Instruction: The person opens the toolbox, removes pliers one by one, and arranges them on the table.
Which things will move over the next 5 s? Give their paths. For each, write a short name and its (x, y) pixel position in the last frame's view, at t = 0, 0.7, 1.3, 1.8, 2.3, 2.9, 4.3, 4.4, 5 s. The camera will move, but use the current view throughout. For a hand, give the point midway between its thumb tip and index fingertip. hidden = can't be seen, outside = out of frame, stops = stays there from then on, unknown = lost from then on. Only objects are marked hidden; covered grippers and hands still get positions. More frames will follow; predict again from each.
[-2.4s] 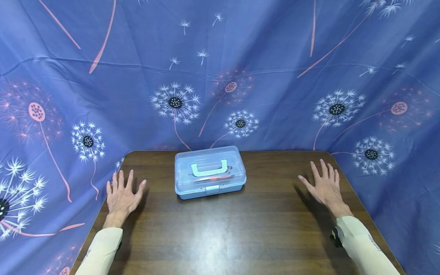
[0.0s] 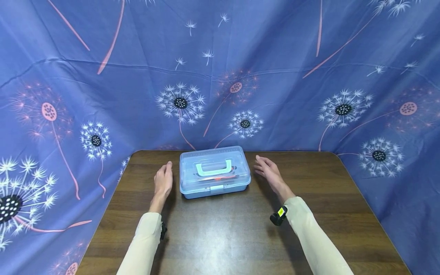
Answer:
blue plastic toolbox with clear lid: (214, 173) (215, 172) (217, 173) (225, 176) (233, 180) (243, 186) (248, 191) stops
left hand: (172, 165) (182, 163) (186, 163) (195, 165) (202, 168) (212, 172) (215, 177) stops
right hand: (262, 158) (249, 156) (250, 160) (260, 164) (269, 169) (282, 176) (293, 194) (295, 198) (267, 215)

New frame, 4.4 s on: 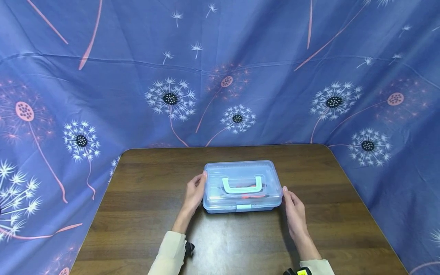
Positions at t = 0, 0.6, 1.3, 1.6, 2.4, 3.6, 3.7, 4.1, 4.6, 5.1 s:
right hand: (289, 191) (261, 210) (250, 211) (252, 218) (258, 216) (281, 198) (281, 198) (283, 197) (285, 189) (286, 181)

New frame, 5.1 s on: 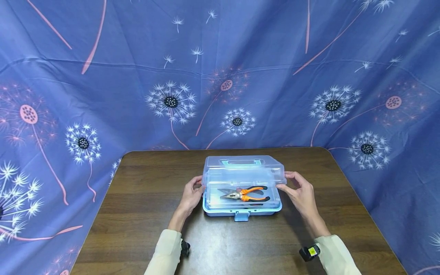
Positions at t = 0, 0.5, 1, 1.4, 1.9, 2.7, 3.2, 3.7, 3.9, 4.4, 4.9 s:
blue plastic toolbox with clear lid: (243, 189) (242, 187) (241, 183) (241, 182) stops
orange-handled pliers: (244, 194) (244, 194) (244, 194) (244, 194) (244, 194) (244, 194) (244, 194) (244, 194) (244, 194) (230, 145) (231, 146)
right hand: (286, 183) (286, 164) (283, 148) (281, 144) (277, 148) (271, 155) (274, 153) (266, 143) (256, 144) (242, 151) (241, 152)

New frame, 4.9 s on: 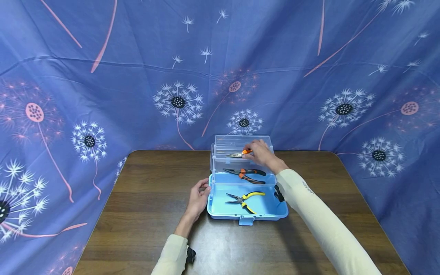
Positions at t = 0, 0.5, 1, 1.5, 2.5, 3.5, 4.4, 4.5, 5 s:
orange-handled pliers: (246, 153) (247, 153) (253, 149) (269, 142) (307, 179) (299, 194) (303, 191) stops
right hand: (247, 155) (248, 156) (253, 153) (269, 142) (309, 178) (302, 195) (281, 170) (274, 169) (253, 170)

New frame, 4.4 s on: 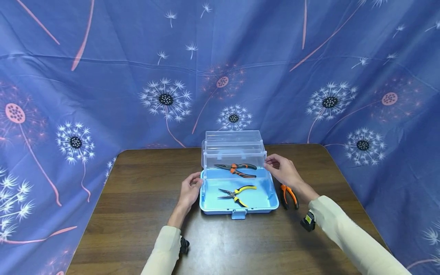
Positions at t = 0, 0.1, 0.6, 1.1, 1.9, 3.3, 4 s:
black and red-orange pliers: (235, 169) (235, 169) (235, 169) (234, 169) (237, 164) (287, 166) (302, 181)
right hand: (270, 164) (264, 164) (243, 165) (237, 169) (238, 167) (292, 167) (308, 181)

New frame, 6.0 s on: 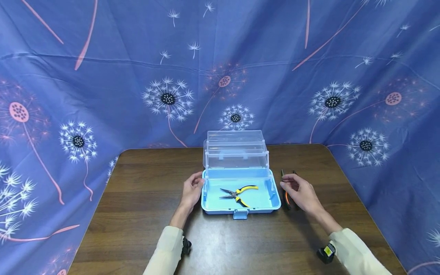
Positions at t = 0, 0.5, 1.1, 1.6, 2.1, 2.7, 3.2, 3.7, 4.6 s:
yellow-handled pliers: (237, 195) (237, 195) (237, 195) (237, 195) (237, 196) (234, 201) (233, 202) (238, 194) (283, 171)
right hand: (287, 182) (267, 189) (249, 194) (242, 196) (240, 199) (237, 205) (234, 207) (238, 199) (289, 170)

